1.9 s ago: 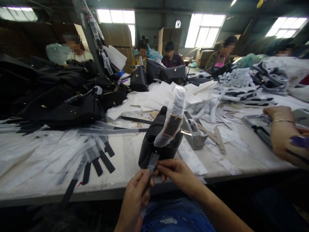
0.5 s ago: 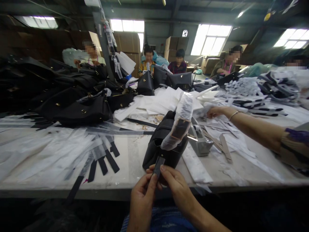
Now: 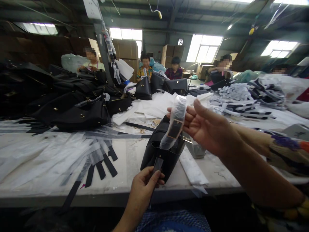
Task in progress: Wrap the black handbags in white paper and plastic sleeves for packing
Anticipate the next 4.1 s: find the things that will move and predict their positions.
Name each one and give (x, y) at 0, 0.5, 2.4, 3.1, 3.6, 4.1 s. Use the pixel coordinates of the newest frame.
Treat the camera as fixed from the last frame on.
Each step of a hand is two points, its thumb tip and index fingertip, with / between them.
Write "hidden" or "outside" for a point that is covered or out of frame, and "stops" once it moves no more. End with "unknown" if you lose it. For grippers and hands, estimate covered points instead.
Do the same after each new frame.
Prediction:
black handbag with wrapped handle: (163, 147) (174, 139) hidden hidden (157, 145) (155, 147)
clear plastic strap sleeve: (156, 170) (221, 162) hidden hidden hidden hidden
clear plastic strap sleeve: hidden hidden hidden (45, 138) (109, 176) (146, 203)
left hand: (160, 170)/(161, 172) (134, 163)/(131, 155) (75, 137)/(71, 138) (56, 128)/(53, 127) (116, 169)/(119, 168) (143, 196)/(139, 185)
right hand: (192, 98)/(173, 108) (192, 46)/(173, 70) unknown

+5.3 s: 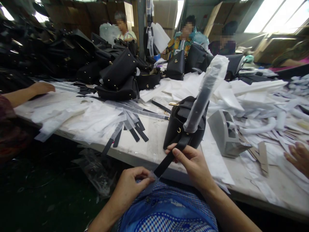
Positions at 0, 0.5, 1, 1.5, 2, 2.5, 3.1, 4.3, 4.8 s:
clear plastic strap sleeve: (151, 182) (152, 185) (158, 181) (176, 158) (176, 156) (177, 152) (174, 163) hidden hidden
left hand: (153, 179)/(153, 180) (155, 180)/(154, 180) (162, 167)/(162, 170) (179, 143)/(180, 145) (176, 146)/(175, 144) (174, 152)/(180, 145) (167, 162)/(170, 157) unknown
right hand: (173, 150)/(168, 148) (171, 150)/(167, 149) (170, 151)/(166, 150) (187, 147)/(177, 148) (180, 142)/(179, 149) (180, 138)/(181, 153) (181, 141)/(182, 156) (246, 131)/(242, 136) (270, 142)/(252, 143)

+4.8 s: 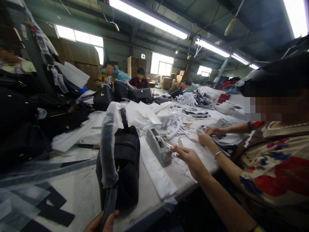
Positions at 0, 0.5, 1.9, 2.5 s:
right hand: (174, 146)/(170, 149) (150, 185)/(149, 190) (115, 209)/(109, 218) outside/(97, 227)

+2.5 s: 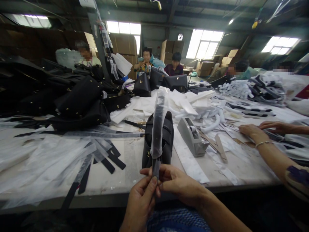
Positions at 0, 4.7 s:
black handbag with wrapped handle: (158, 142) (198, 87)
black handbag with wrapped handle: (79, 96) (158, 146)
left hand: (157, 177)/(159, 188) (142, 165)/(140, 157)
right hand: (155, 190)/(146, 176) (173, 153)/(172, 149)

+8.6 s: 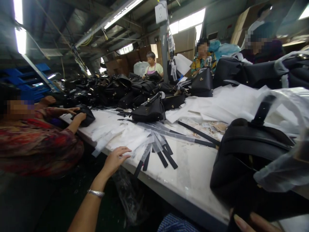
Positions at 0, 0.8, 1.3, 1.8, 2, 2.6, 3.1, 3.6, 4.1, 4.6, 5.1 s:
black handbag with wrapped handle: hidden hidden (258, 175) (258, 174) (260, 171) (258, 170) (256, 170) (256, 169) (255, 169) (262, 162) (256, 164)
clear plastic strap sleeve: hidden (128, 147) (200, 210) (196, 209) (195, 207) (185, 220) (191, 224) (192, 224) (211, 214) (235, 204) (234, 208)
left hand: (130, 155)/(131, 151) (132, 142)/(129, 141) (202, 203)/(194, 177) (200, 201)/(191, 183) (194, 206)/(186, 189) (187, 209)/(185, 196) (192, 214)/(186, 196) (195, 213)/(189, 195) (216, 196)/(207, 184) (237, 180)/(229, 172) (235, 198)/(233, 192)

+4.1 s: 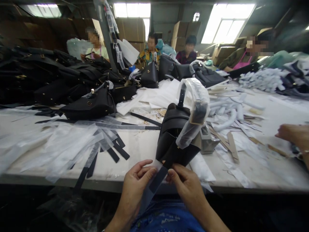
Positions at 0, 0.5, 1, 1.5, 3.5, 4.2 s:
clear plastic strap sleeve: (153, 184) (166, 167) (166, 170) (167, 164) (163, 161) (165, 164)
left hand: (155, 168)/(152, 161) (166, 149)/(164, 145) (166, 162)/(166, 159) (166, 176)/(174, 166) (164, 165)/(159, 161) (168, 168)/(166, 164)
right hand: (168, 170)/(162, 168) (170, 155)/(171, 166) (170, 151)/(174, 167) (168, 154)/(173, 170) (217, 151)/(214, 153) (171, 161)/(170, 170)

